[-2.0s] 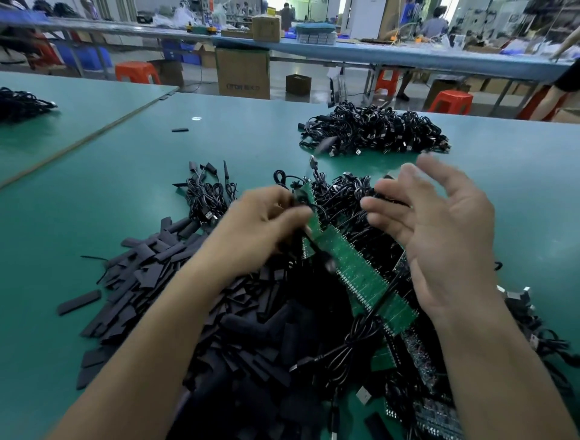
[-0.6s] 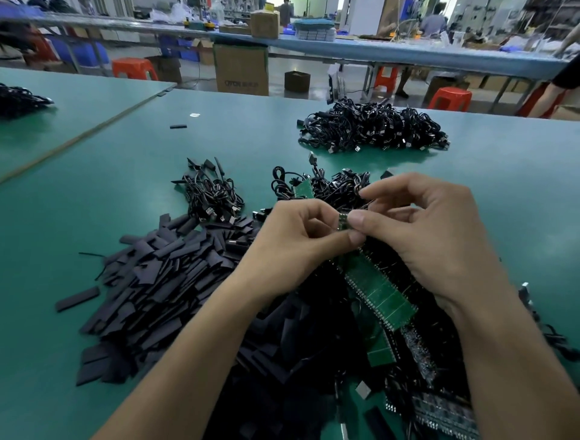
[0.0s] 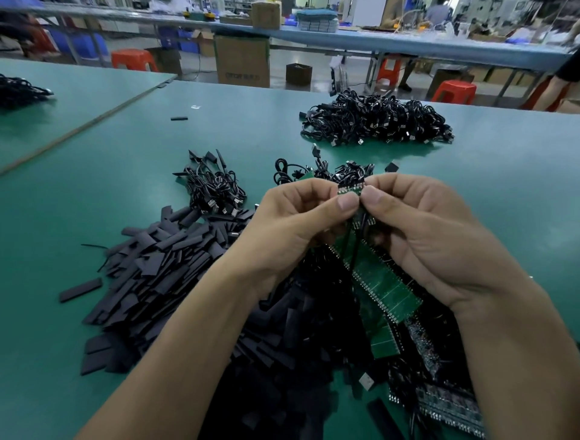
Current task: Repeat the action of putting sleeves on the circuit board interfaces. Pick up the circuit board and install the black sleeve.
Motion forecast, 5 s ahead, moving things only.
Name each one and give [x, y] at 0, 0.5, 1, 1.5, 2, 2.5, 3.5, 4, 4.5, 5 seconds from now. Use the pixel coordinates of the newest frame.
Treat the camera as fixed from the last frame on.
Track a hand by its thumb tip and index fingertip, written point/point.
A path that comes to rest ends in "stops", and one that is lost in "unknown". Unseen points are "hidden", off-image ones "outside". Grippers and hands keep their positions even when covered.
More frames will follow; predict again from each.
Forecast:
small circuit board with black cable: [345, 193] [264, 145] [258, 168] [268, 181] [283, 186] [331, 184] [330, 169] [295, 138] stops
small circuit board with black cable: [359, 192] [392, 217] [382, 230] stops
flat black sleeve: hidden hidden hidden hidden [290, 268] [374, 182] [381, 188] hidden hidden hidden
left hand: [355, 207]/[348, 215] [258, 115]/[266, 139] [256, 169]/[257, 160] [265, 185]/[268, 166] [283, 187]/[279, 187] [324, 188]/[330, 185] [326, 174]/[329, 171] [290, 145]/[294, 138] stops
right hand: [363, 196]/[352, 196] [389, 211]/[390, 213] [261, 296]/[261, 288] [273, 289]/[261, 275] [282, 271]/[280, 258] [376, 176]/[374, 168] [356, 194]/[363, 169] [271, 281]/[259, 269] [271, 289]/[274, 278] [286, 298]/[277, 298]

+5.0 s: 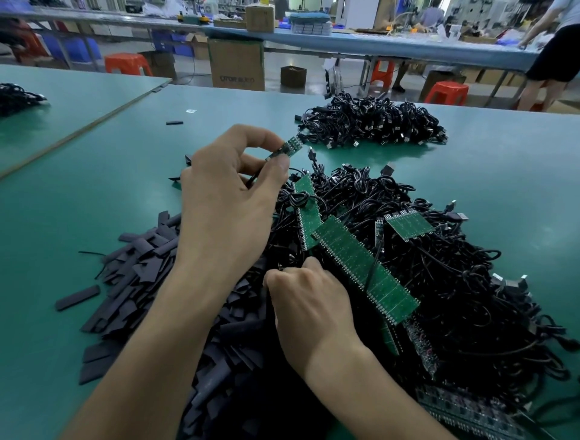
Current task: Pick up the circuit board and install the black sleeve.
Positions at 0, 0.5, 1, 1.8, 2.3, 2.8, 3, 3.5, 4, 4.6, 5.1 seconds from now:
small circuit board with black cable: [289, 147] [289, 149] [307, 178] [329, 180] [328, 190] [323, 210] [331, 210] [327, 196] [326, 197] [329, 195] [332, 196]
flat black sleeve: hidden hidden [351, 189] [364, 180] [361, 190] [356, 211] [360, 209] [360, 197] [357, 198] [360, 197] [364, 201]
left hand: [287, 150]/[288, 147] [285, 153]/[287, 149] [307, 181]/[306, 179] [328, 185]/[326, 185] [322, 192]/[328, 190] [332, 217]/[311, 208] [332, 211]/[311, 209] [312, 190]/[312, 214] [314, 192]/[318, 217] [318, 191]/[320, 214] [317, 191]/[321, 210]
right hand: [285, 302]/[276, 302] [267, 281]/[276, 279] [343, 196]/[338, 172] [353, 176]/[358, 158] [348, 191]/[346, 165] [341, 213]/[334, 193] [346, 209]/[338, 193] [350, 198]/[344, 182] [344, 198]/[340, 178] [333, 209]/[341, 176] [341, 202]/[342, 185]

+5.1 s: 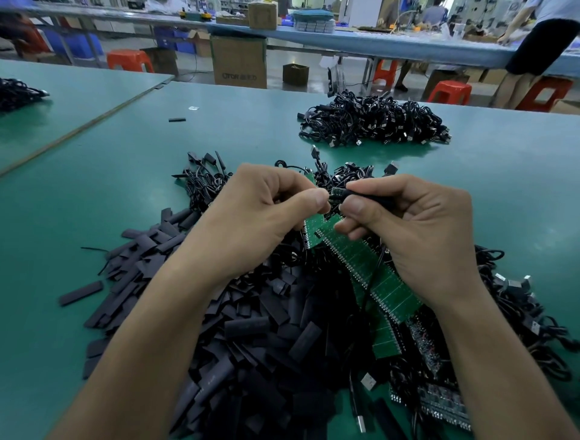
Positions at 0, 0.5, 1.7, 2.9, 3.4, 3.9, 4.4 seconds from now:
small circuit board with black cable: [337, 194] [340, 195] [344, 192] [354, 185] [266, 170] [215, 165] hidden
flat black sleeve: [370, 200] [373, 199] [366, 189] [375, 169] [265, 172] hidden hidden
left hand: [322, 189]/[326, 208] [332, 189]/[331, 216] [331, 192]/[335, 218] [363, 207]/[354, 210] [278, 188]/[270, 174] [227, 165]/[210, 158] [333, 185]/[332, 192]
right hand: [346, 200]/[348, 183] [346, 198]/[349, 183] [341, 195]/[361, 155] [374, 163]/[399, 129] [403, 173]/[409, 144] [382, 222]/[373, 206] [372, 239]/[372, 191]

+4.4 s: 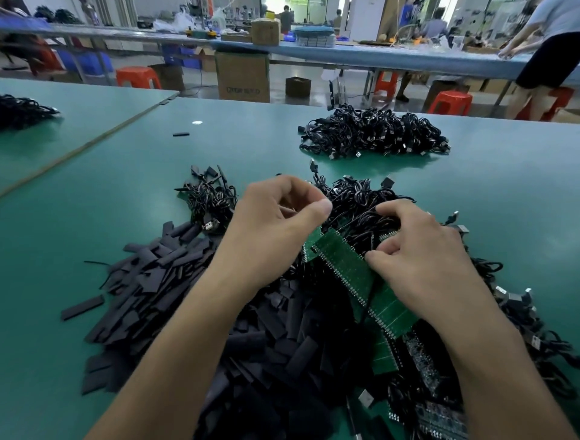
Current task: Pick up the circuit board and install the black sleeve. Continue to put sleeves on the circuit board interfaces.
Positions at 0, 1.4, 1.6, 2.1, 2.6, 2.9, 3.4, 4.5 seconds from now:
small circuit board with black cable: hidden [385, 215] [364, 211] [274, 135] [305, 179] [320, 191] [327, 196] [325, 218]
flat black sleeve: hidden hidden hidden [293, 353] [312, 245] [372, 197] [377, 198] [358, 222]
left hand: [327, 201]/[326, 208] [390, 270]/[369, 246] [375, 235]/[369, 239] [278, 145]/[288, 162] [286, 183]/[297, 160] [303, 195]/[321, 188] [310, 196]/[326, 193] [327, 218]/[316, 213]
right hand: [368, 253]/[368, 205] [366, 225]/[373, 216] [357, 211]/[368, 202] [301, 348]/[275, 325] [298, 251]/[302, 239] [355, 197]/[352, 176] [357, 193]/[359, 172] [337, 226]/[331, 202]

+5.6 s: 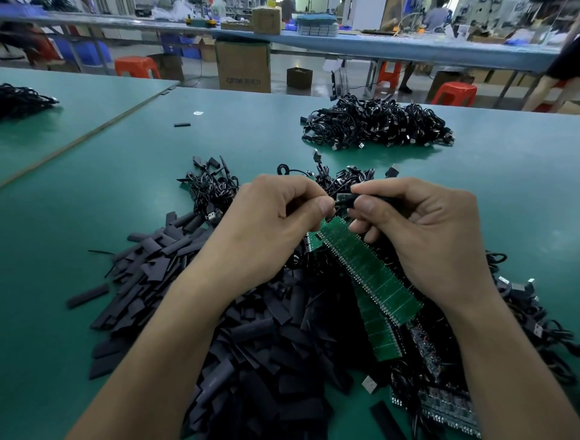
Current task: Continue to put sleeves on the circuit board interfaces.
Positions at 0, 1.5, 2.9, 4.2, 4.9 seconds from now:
small circuit board with black cable: [343, 200] [350, 186] [212, 171] hidden hidden
flat black sleeve: [372, 202] [369, 168] hidden hidden hidden
long green circuit board panel with cables: [370, 270] [370, 270] [352, 254] [322, 116] [349, 200]
left hand: [328, 200]/[332, 217] [341, 194]/[357, 209] [226, 163]/[214, 163] [275, 111]/[279, 131] [353, 211]/[333, 205]
right hand: [355, 200]/[353, 187] [363, 171]/[387, 134] [330, 269]/[326, 207] [374, 177]/[379, 164] [368, 196]/[367, 171]

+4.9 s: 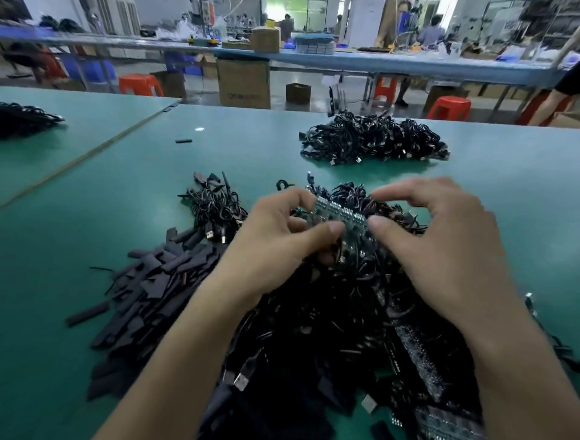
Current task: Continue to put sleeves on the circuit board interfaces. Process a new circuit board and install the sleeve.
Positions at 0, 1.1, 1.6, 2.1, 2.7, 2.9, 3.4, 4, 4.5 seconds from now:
long green circuit board panel with cables: [344, 220] [362, 248] [409, 237] [410, 263] [432, 295] [432, 295] hidden hidden hidden
small circuit board with black cable: hidden [342, 221] [277, 161] [240, 152] [264, 161] [262, 161] [307, 184] [330, 204] [326, 194]
flat black sleeve: hidden hidden hidden hidden hidden hidden [318, 236] [361, 212] [352, 214]
left hand: [348, 230]/[329, 224] [348, 221]/[345, 233] [280, 156]/[288, 180] [232, 158]/[257, 165] [253, 160]/[258, 163] [252, 159]/[257, 160] [295, 182]/[304, 179] [320, 204]/[334, 195] [324, 196]/[327, 194]
right hand: [363, 215]/[362, 191] [341, 229]/[339, 235] [392, 193]/[388, 202] [387, 231]/[380, 217] [235, 300]/[241, 291] [250, 293]/[254, 300] [325, 224]/[311, 224] [372, 199]/[353, 184] [360, 200]/[359, 198]

